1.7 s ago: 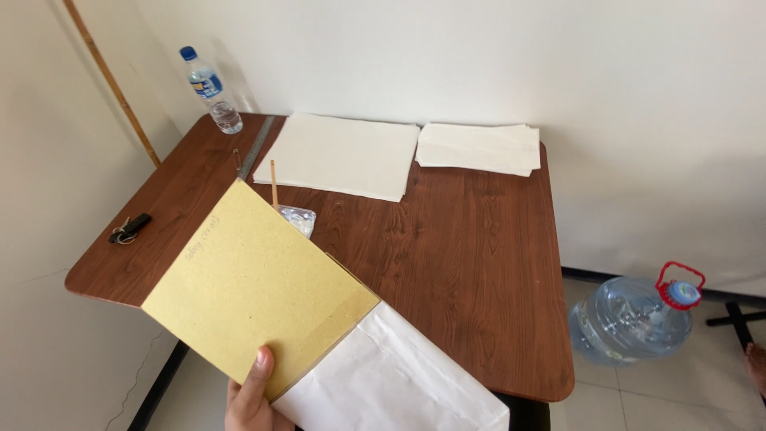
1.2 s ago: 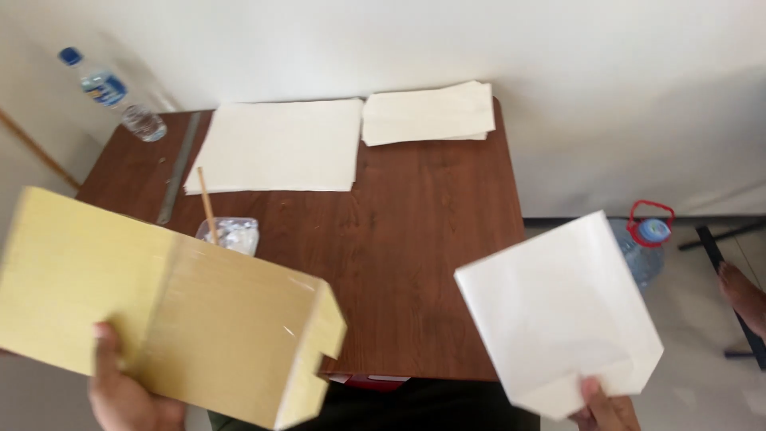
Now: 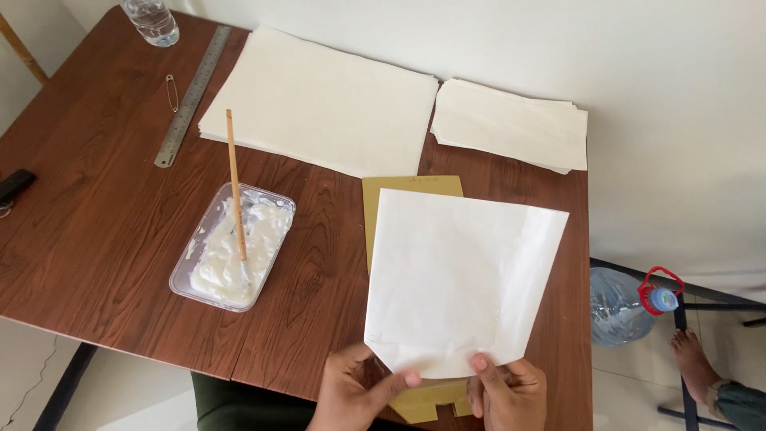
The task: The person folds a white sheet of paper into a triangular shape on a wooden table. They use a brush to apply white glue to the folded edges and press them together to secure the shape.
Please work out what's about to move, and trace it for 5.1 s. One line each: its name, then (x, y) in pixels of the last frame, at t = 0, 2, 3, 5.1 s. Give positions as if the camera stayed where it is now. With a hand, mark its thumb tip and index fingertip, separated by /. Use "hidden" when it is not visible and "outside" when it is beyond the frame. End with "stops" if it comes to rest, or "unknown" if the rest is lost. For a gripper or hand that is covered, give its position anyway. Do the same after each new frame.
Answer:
folded white paper bag: (461, 283) (116, 145) stops
white paper sheet: (323, 105) (323, 105) (323, 105) (413, 268)
left hand: (421, 375)/(415, 352) (192, 196)/(159, 168) (356, 164)/(372, 149) (462, 332)/(462, 277)
right hand: (476, 356)/(471, 370) (516, 357)/(509, 329) outside/(511, 367) unknown

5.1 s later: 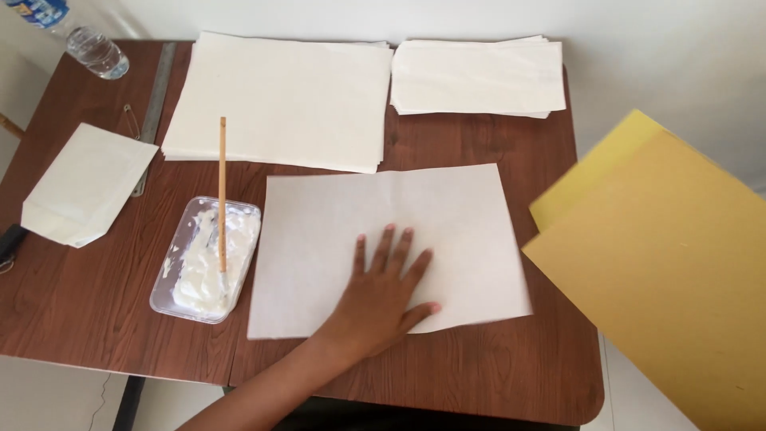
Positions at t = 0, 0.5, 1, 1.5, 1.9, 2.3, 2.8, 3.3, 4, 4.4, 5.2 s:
yellow cardboard template: hidden hidden (461, 258) (467, 225) stops
white paper sheet: (389, 251) (401, 295) (414, 292) (409, 294) (425, 294) stops
left hand: (442, 308)/(435, 252) (479, 384)/(499, 328) (520, 382)/(525, 328) (372, 328)/(365, 279) (365, 327)/(344, 265) (363, 326)/(340, 263) (392, 332)/(380, 267) (389, 331)/(376, 266) (389, 332)/(377, 267) (389, 332)/(377, 267) (347, 321)/(349, 273)

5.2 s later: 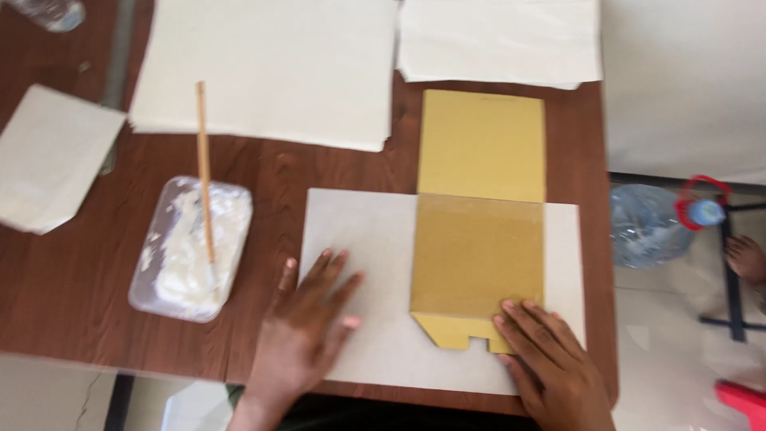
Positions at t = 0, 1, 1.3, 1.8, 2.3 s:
white paper sheet: (437, 291) (448, 296) (475, 305) (474, 295) (477, 293)
left hand: (352, 325)/(354, 272) (395, 368)/(381, 350) (477, 383)/(493, 375) (513, 408)/(507, 381) (481, 350)/(492, 308)
right hand: (502, 354)/(498, 318) (502, 357)/(501, 318) (515, 359)/(505, 325) (552, 362)/(545, 309) (520, 362)/(541, 305)

